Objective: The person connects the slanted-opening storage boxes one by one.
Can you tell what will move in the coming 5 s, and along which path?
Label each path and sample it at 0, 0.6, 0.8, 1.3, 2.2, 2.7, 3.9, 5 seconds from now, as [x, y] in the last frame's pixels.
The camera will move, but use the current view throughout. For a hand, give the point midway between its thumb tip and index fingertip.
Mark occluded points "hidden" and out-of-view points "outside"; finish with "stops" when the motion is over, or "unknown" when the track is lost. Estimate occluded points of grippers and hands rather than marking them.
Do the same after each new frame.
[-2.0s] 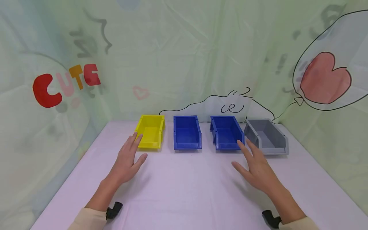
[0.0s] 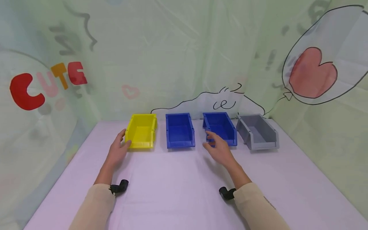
blue storage bin: [180, 130] [180, 130] [180, 130] [180, 130] [179, 128] [174, 123] [170, 123] [169, 123]
right hand: [213, 137] [203, 131] [202, 130] [201, 131] [199, 129] [195, 125] [191, 122] [182, 117]

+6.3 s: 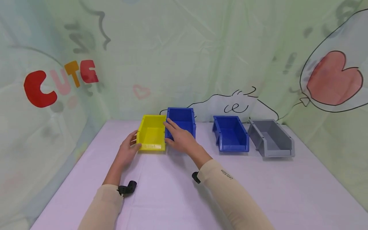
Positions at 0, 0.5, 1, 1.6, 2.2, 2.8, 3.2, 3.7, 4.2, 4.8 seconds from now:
blue storage bin: [181, 125] [180, 125] hidden hidden [180, 127] [180, 132] [180, 133] [180, 133] [180, 133] [186, 134]

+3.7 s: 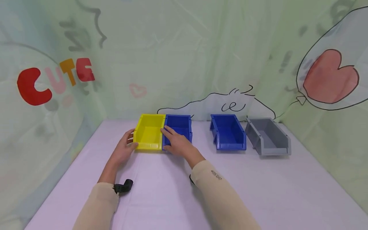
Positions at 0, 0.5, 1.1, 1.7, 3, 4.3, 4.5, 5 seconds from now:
yellow storage bin: [149, 132] [149, 132] [155, 132] [157, 132] stops
blue storage bin: [178, 132] [177, 132] [183, 132] stops
left hand: [145, 136] [145, 136] [150, 137] [153, 137] stops
right hand: [170, 138] [170, 138] [176, 139] [188, 132] [235, 127] [250, 132] stops

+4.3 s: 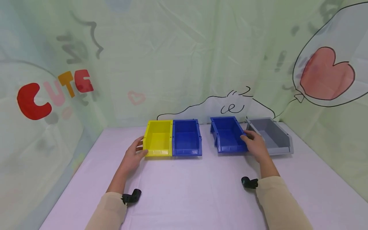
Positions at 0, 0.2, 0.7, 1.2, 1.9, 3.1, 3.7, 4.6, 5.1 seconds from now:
blue storage bin: [229, 135] [229, 135] [227, 135] [226, 134] [226, 130] [220, 129] [218, 128] stops
right hand: [251, 132] [251, 133] [250, 134] [250, 133] [249, 130] [243, 129] [241, 127] [240, 128] [243, 120]

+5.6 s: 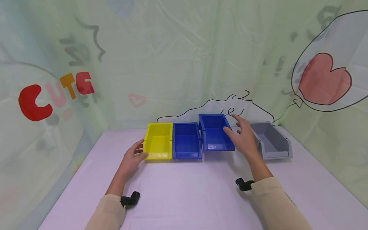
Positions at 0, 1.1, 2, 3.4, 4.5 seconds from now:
right hand: [237, 121] [216, 129] [210, 136] [209, 143] [209, 145]

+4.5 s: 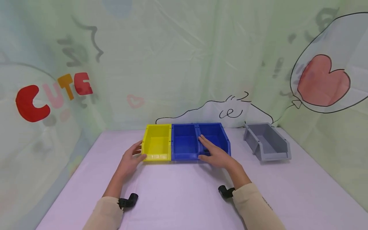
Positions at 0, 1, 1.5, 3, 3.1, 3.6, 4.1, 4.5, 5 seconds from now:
gray storage bin: [267, 141] [267, 141] [267, 141] [267, 141] [267, 141] [267, 142] [263, 143] [262, 144] [259, 143]
right hand: [208, 146] [218, 136] [232, 129] [296, 133] [297, 136] [294, 142] [291, 145] [289, 146] [285, 146]

